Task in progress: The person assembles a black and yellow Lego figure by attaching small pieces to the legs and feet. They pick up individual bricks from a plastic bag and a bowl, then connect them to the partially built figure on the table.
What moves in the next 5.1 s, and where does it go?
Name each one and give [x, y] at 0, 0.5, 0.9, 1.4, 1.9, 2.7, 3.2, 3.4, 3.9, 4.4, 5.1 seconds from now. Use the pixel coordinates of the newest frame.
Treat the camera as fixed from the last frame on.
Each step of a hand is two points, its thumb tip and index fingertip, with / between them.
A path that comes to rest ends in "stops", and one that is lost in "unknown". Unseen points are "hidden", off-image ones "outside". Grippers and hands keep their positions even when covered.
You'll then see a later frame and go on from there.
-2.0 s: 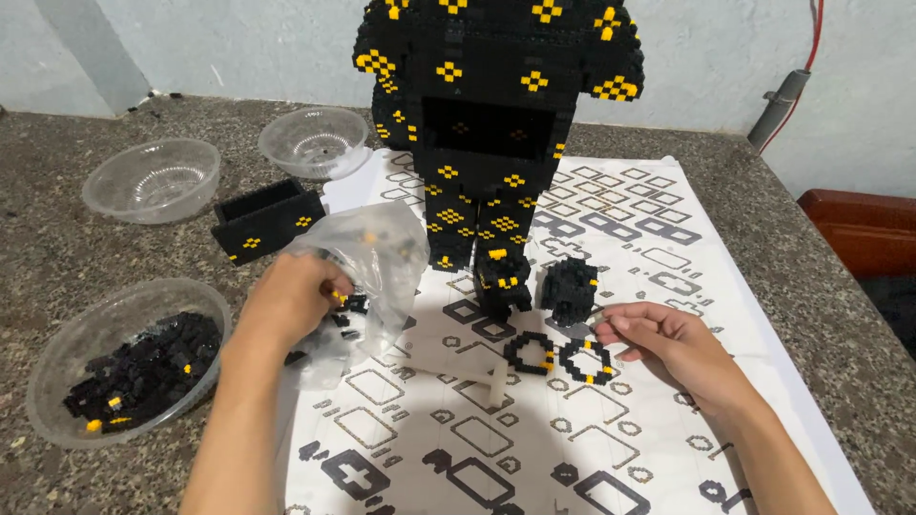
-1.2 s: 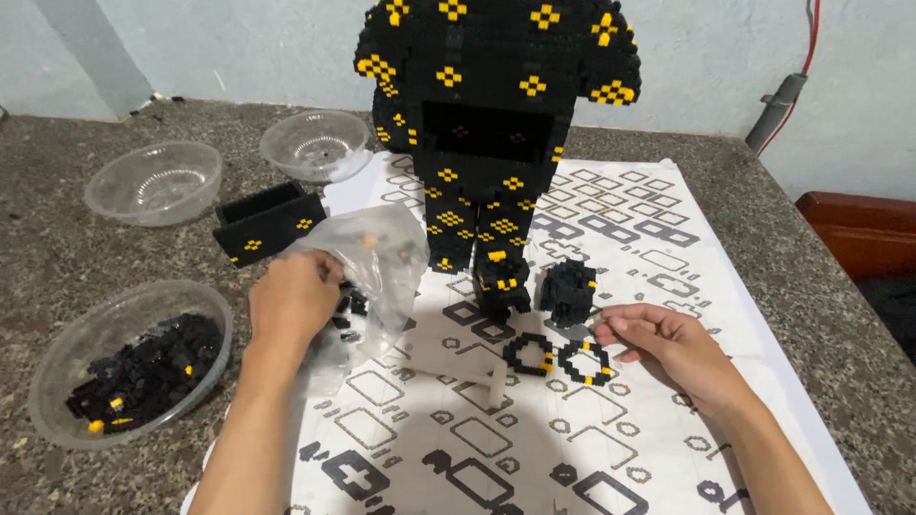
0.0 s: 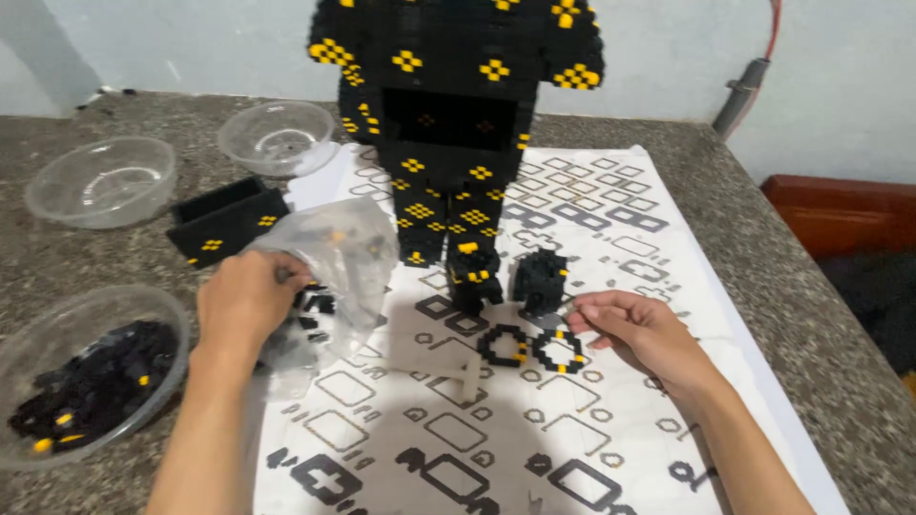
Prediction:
clear plastic bag of bricks: [332, 286] [326, 291] [330, 295] [333, 297] [312, 305] stops
small yellow brick: hidden hidden hidden hidden hidden hidden [524, 388] [524, 388] [543, 356] [560, 326] [547, 348]
black and yellow brick ring: [558, 351] [558, 351] [558, 351] [558, 351] [558, 351] [560, 357] [579, 352] [581, 353] [570, 364] stops
left hand: [297, 281]/[307, 278] [276, 304]/[309, 296] [299, 308]/[312, 302] [316, 295]/[315, 297] [345, 327]/[354, 329] [519, 352]/[512, 355] [515, 380]/[525, 367] [504, 360]/[526, 364] [517, 327]/[521, 330] [511, 326]/[527, 322] [518, 339]/[536, 333]
right hand: [583, 312]/[571, 302] [589, 307]/[573, 304] [589, 307]/[572, 303] [587, 308]/[574, 303] [577, 325]/[564, 311] [570, 377]/[549, 342] [572, 372]/[563, 352] [555, 375]/[549, 362] [527, 387]/[527, 379] [566, 339]/[561, 322] [552, 364]/[550, 335]

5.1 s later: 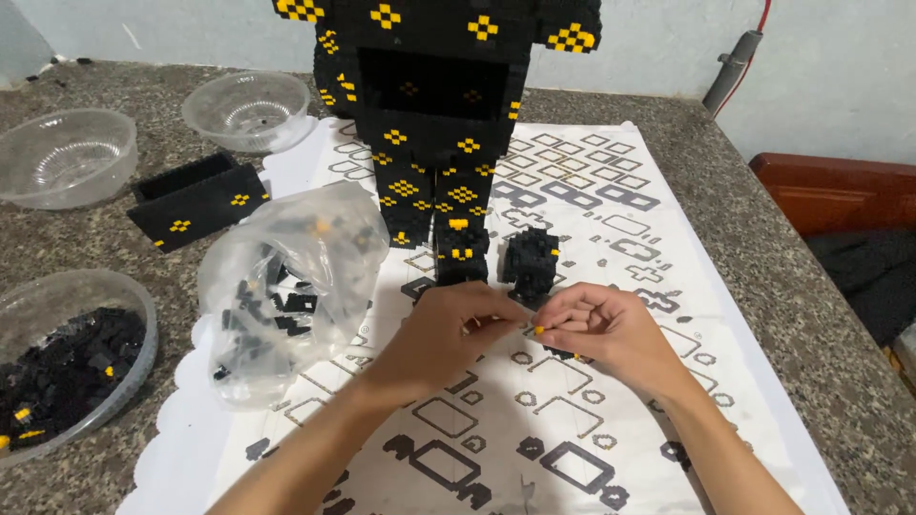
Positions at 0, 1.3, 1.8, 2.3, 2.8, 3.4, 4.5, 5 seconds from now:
small yellow brick: [540, 330] [535, 326] [535, 327] [537, 330] [539, 332] [536, 326] [541, 332] [521, 338]
left hand: [510, 321]/[529, 315] [529, 329]/[536, 312] [529, 330]/[537, 314] [533, 334]/[536, 321] [527, 332]/[536, 322] [512, 331]/[525, 314] [528, 339]/[534, 320] [520, 340]/[517, 325]
right hand: [545, 347]/[542, 317] [543, 335]/[537, 298] [540, 338]/[538, 299] [542, 339]/[537, 302] [548, 339]/[542, 305] [548, 329]/[549, 300] [544, 339]/[554, 317] [523, 349]/[526, 315]

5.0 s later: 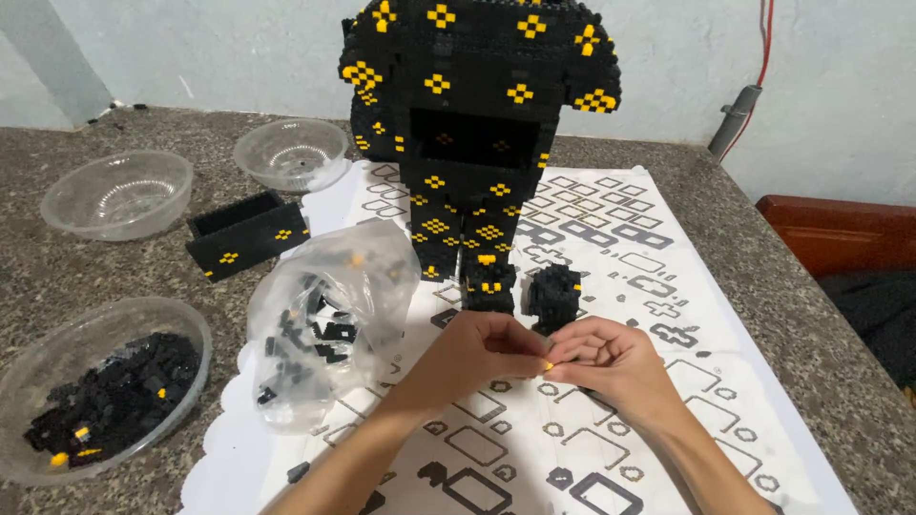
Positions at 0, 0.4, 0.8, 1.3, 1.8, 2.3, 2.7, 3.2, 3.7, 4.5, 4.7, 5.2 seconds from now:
white T-shaped plastic tool: hidden hidden [430, 376] [484, 370] [538, 363] [538, 367] [544, 367] [544, 369] [544, 367] [544, 371] [542, 370] [523, 347]
small yellow brick: [548, 366] [538, 379] stops
left hand: [548, 368]/[545, 354] [500, 345]/[500, 347] [419, 393]/[423, 380] [475, 372]/[454, 378] [534, 359]/[539, 362] [537, 367]/[543, 367] [539, 373]/[543, 373] [538, 374]/[543, 376] [536, 372]/[541, 370] [544, 366]/[545, 379] [538, 368]/[541, 375] [502, 351]/[508, 356]
right hand: [549, 378]/[551, 345] [541, 386]/[539, 370] [550, 375]/[549, 375] [548, 377]/[545, 361] [545, 379]/[549, 361] [549, 378]/[551, 358] [551, 380]/[552, 359] [553, 378]/[550, 359] [549, 379]/[549, 361] [549, 378]/[550, 359] [548, 379]/[548, 359] [541, 385]/[542, 373]

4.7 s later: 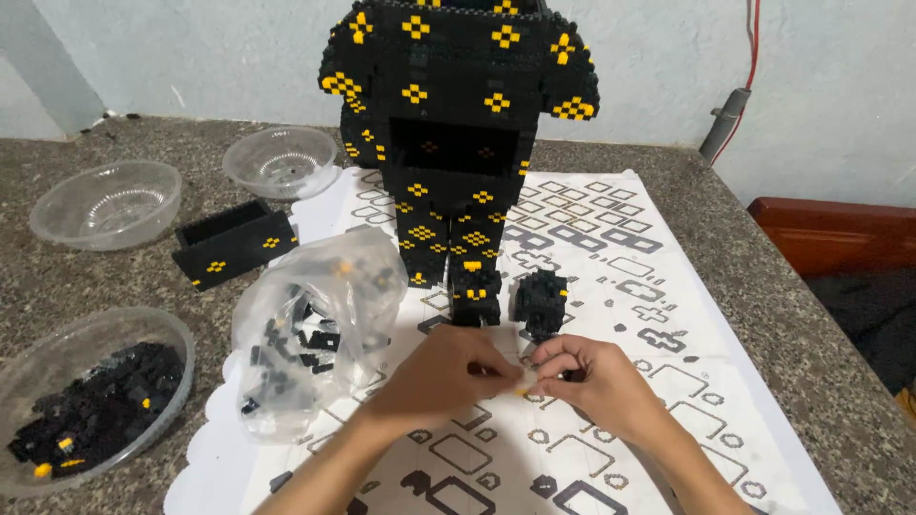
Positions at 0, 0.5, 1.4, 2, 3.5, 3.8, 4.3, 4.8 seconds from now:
white T-shaped plastic tool: [524, 378] [508, 353] [488, 359] [502, 356] hidden hidden hidden hidden
small yellow brick: [521, 392] [522, 386] [582, 322] [603, 311] [539, 353] stops
small yellow brick: hidden [493, 378] hidden hidden [533, 350] stops
left hand: [519, 375]/[523, 382] [487, 358]/[493, 363] [502, 359]/[504, 368] [504, 338]/[514, 335] [527, 345]/[532, 348] stops
right hand: [533, 385]/[534, 366] [525, 392]/[526, 380] [591, 333]/[590, 298] [617, 318]/[620, 284] [550, 358]/[546, 325] stops

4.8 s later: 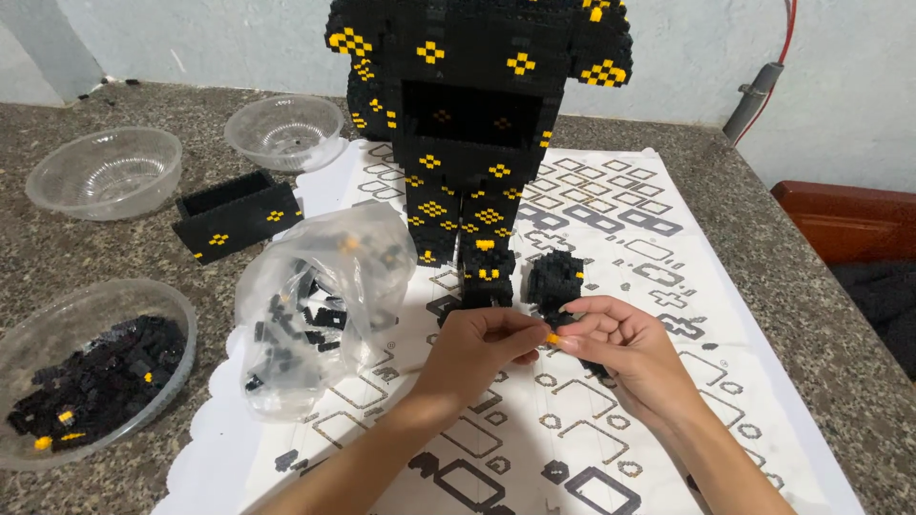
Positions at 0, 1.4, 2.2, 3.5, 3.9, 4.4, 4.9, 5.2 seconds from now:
white T-shaped plastic tool: hidden [515, 335] [548, 331] [552, 343] [550, 352] [548, 351] [525, 335] [522, 341]
small yellow brick: [554, 339] [547, 362] stops
small yellow brick: [550, 338] [543, 361] stops
left hand: [544, 332]/[548, 332] [511, 353]/[501, 349] [536, 334]/[538, 350] [538, 349]/[555, 337] [537, 356]/[550, 350] [546, 349]/[556, 348] [508, 333]/[522, 339] [510, 349]/[514, 348]
right hand: [565, 344]/[563, 312] [556, 365]/[552, 343] stops

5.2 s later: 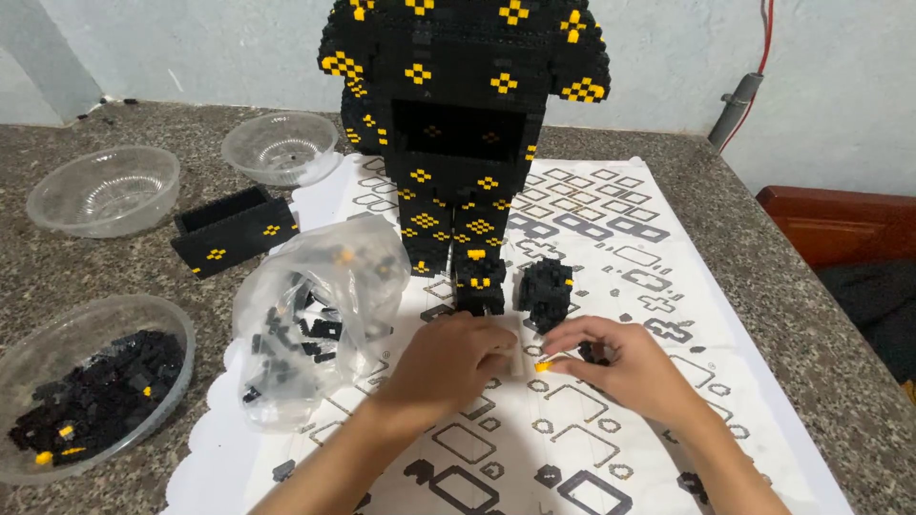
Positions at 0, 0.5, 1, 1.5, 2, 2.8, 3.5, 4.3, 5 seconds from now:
clear plastic bag of bricks: [318, 319] [318, 319] [318, 319] [343, 280] [343, 279] [342, 287] [343, 291] [336, 309] [347, 306]
white T-shaped plastic tool: [514, 348] [513, 361] [484, 365] stops
small yellow brick: [542, 366] [569, 326] [575, 317] [572, 316] [572, 316] [570, 318] [570, 319] [569, 320] [600, 307]
small yellow brick: [538, 368] [565, 323] [570, 314] [569, 313] [568, 314] [567, 315] [568, 316] [567, 317] [599, 302]
left hand: [501, 355]/[506, 355] [507, 356]/[510, 348] [336, 340]/[332, 344] [347, 303]/[354, 291] [381, 307]/[370, 298] [380, 298]/[367, 314] [370, 287]/[364, 305] [344, 321]/[336, 317] [362, 312]/[344, 309]
right hand: [551, 363]/[545, 344] [578, 346]/[577, 309] [582, 335]/[582, 298] [582, 337]/[581, 299] [581, 337]/[581, 303] [578, 337]/[578, 301] [579, 338]/[577, 303] [578, 341]/[576, 304] [605, 321]/[596, 282]

